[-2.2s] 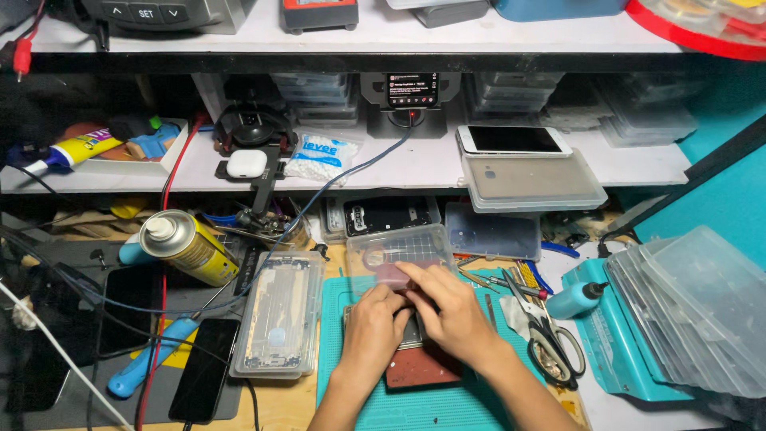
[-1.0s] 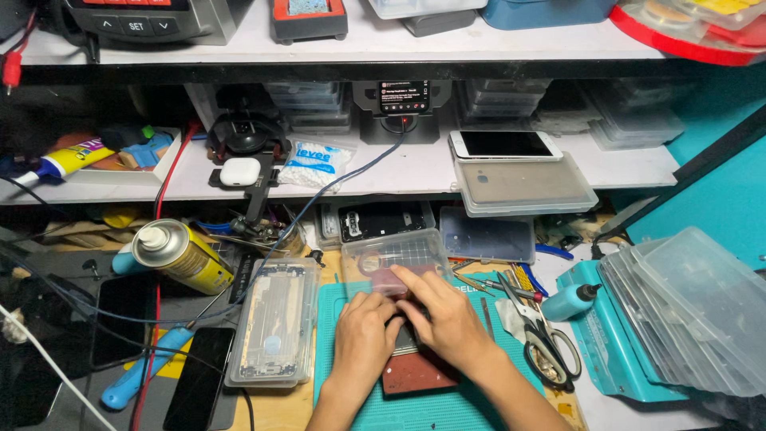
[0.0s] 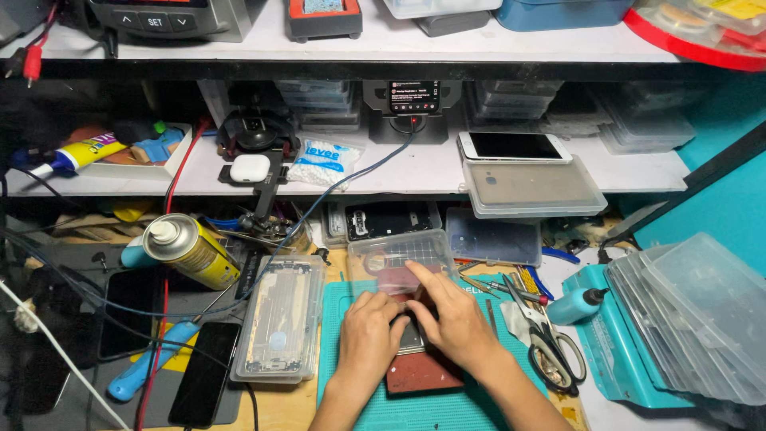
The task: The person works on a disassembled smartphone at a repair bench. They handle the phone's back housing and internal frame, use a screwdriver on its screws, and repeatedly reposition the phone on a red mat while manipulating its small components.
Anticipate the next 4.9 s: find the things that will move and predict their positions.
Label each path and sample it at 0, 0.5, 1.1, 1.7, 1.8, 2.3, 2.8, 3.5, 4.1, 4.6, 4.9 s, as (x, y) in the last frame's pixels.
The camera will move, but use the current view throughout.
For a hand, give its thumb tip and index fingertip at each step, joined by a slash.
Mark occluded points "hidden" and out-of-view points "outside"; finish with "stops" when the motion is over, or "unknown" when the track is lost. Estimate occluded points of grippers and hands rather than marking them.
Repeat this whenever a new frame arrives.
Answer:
small brass-coloured screwdriver: (410, 293) (411, 293) (423, 288) (434, 233) (450, 241) (468, 295) (468, 300) (468, 310) (467, 312) (462, 309) (464, 305)
left hand: (407, 320)/(401, 311) (406, 320)/(401, 311) (356, 317)/(354, 310) (393, 328)/(389, 317) (411, 333)/(409, 319) (444, 347)/(431, 311) (449, 336)/(431, 293) (446, 339)/(432, 303) stops
right hand: (411, 306)/(409, 262) (410, 306)/(408, 261) (420, 298)/(425, 249) (427, 241)/(430, 237) (443, 250)/(446, 244) (457, 308)/(474, 261) (460, 311)/(474, 266) (463, 320)/(470, 280) (449, 311)/(462, 285) (452, 315)/(453, 288) (453, 313)/(454, 281)

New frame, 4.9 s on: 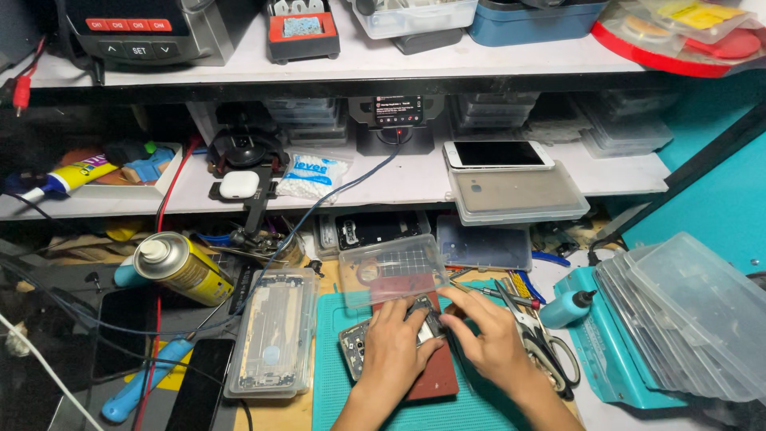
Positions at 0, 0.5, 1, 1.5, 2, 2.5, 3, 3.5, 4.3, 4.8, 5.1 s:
small brass-coloured screwdriver: (455, 311) (459, 308) (455, 310) (453, 307) (452, 306) (454, 307) (453, 308) (452, 308) (457, 298) (408, 235) (429, 248)
left hand: (439, 347)/(425, 310) (441, 347)/(428, 325) (441, 350)/(430, 327) (440, 348)/(430, 326) (441, 344)/(430, 324) (436, 346)/(430, 325) (436, 347)/(428, 326) (435, 345)/(428, 325) (402, 347)/(396, 327) (379, 363)/(348, 313) (384, 372)/(360, 305)
right hand: (445, 319)/(443, 287) (447, 321)/(450, 283) (444, 324)/(445, 285) (447, 320)/(444, 283) (446, 321)/(443, 278) (447, 324)/(444, 280) (449, 325)/(446, 281) (448, 326)/(445, 280) (451, 314)/(456, 262) (407, 248)/(410, 241) (427, 260)/(423, 257)

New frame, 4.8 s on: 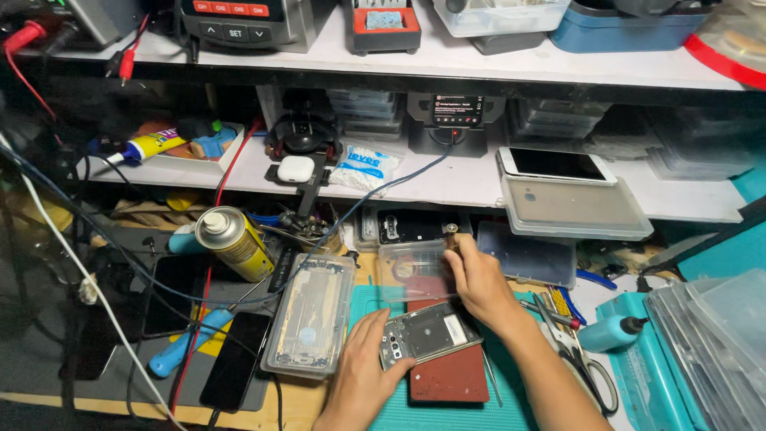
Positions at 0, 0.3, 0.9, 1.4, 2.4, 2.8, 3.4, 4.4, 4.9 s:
disassembled smartphone: (431, 334) (431, 335) (472, 346) (474, 347) (473, 347) (472, 347) (472, 346) (472, 348) (466, 351)
small brass-coloured screwdriver: (451, 239) (473, 255) (472, 302) (467, 306) (466, 301) (467, 302) (464, 303) (460, 312) (450, 311)
left hand: (409, 361)/(384, 308) (413, 371)/(396, 302) (447, 380)/(445, 308) (458, 376)/(449, 303) (457, 375)/(447, 303) (459, 377)/(445, 300) (461, 376)/(447, 302) (461, 372)/(443, 309) (451, 345)/(440, 308)
right hand: (449, 252)/(453, 245) (470, 267)/(466, 262) (468, 316)/(475, 286) (465, 318)/(469, 283) (458, 311)/(467, 275) (462, 312)/(470, 276) (459, 312)/(465, 278) (455, 317)/(456, 290) (452, 318)/(449, 293)

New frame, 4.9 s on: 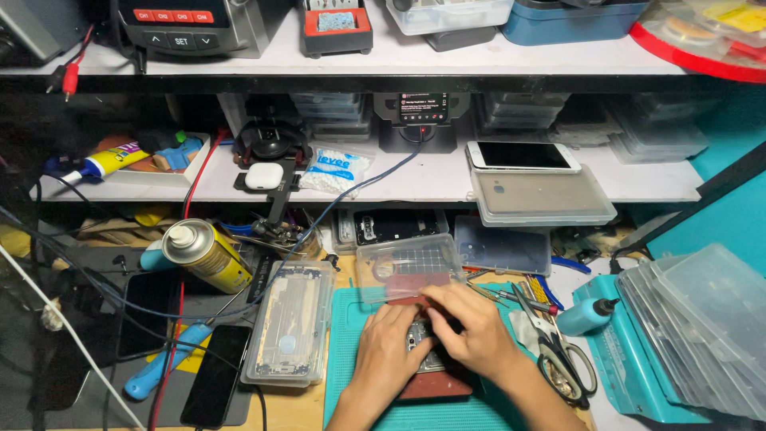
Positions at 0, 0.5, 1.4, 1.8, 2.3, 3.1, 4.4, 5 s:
right hand: (431, 313)/(426, 288) (428, 307)/(432, 277) (429, 309)/(423, 279) (431, 310)/(421, 280) (425, 307)/(426, 275) stops

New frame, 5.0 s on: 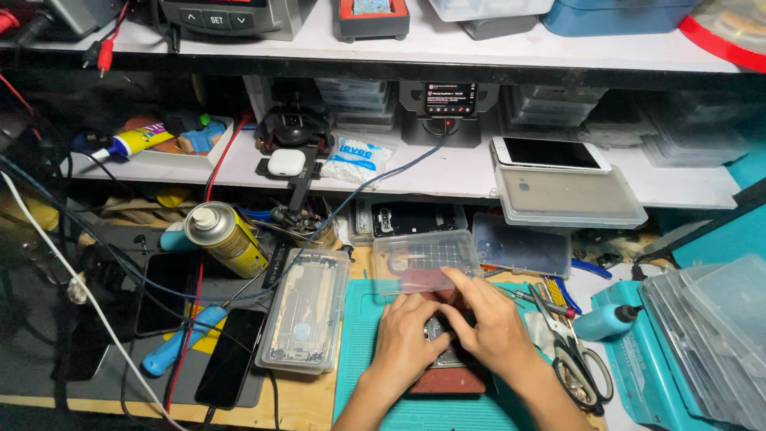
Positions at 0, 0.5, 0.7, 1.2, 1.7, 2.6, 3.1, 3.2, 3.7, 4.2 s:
left hand: (445, 334)/(440, 311) (444, 333)/(440, 310) (444, 333)/(441, 310) (416, 321)/(412, 300) (413, 322)/(411, 303) (426, 322)/(424, 304) (429, 322)/(426, 305) (429, 322)/(426, 305) (429, 322)/(427, 305) (416, 314)/(419, 299)

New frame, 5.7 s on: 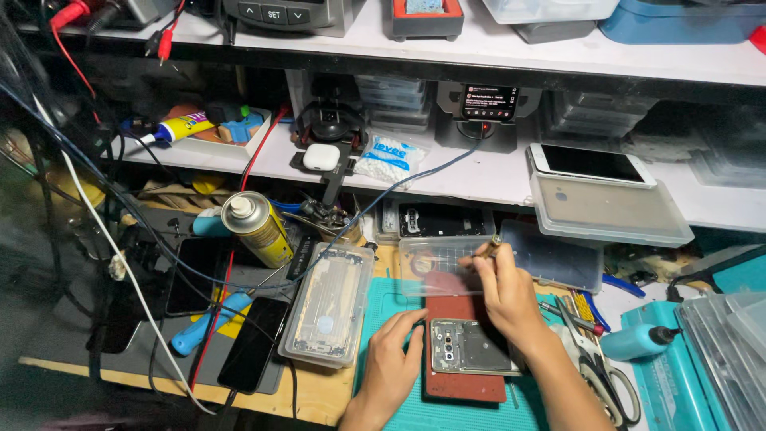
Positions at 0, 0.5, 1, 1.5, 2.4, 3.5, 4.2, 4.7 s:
small brass-coloured screwdriver: (487, 250) (469, 304) (464, 306) (453, 307) (459, 307) hidden hidden hidden
left hand: (419, 329)/(423, 312) (441, 321)/(452, 303) (441, 321)/(448, 304) (441, 326)/(443, 313) (449, 325)/(448, 308) (440, 319)/(444, 306) (438, 317)/(436, 310) (447, 318)/(443, 312)
right hand: (480, 259)/(482, 255) (468, 315)/(474, 275) (461, 317)/(464, 281) (456, 317)/(452, 285) (455, 310)/(453, 277) (446, 316)/(447, 283) (449, 315)/(448, 280) (456, 313)/(450, 279)

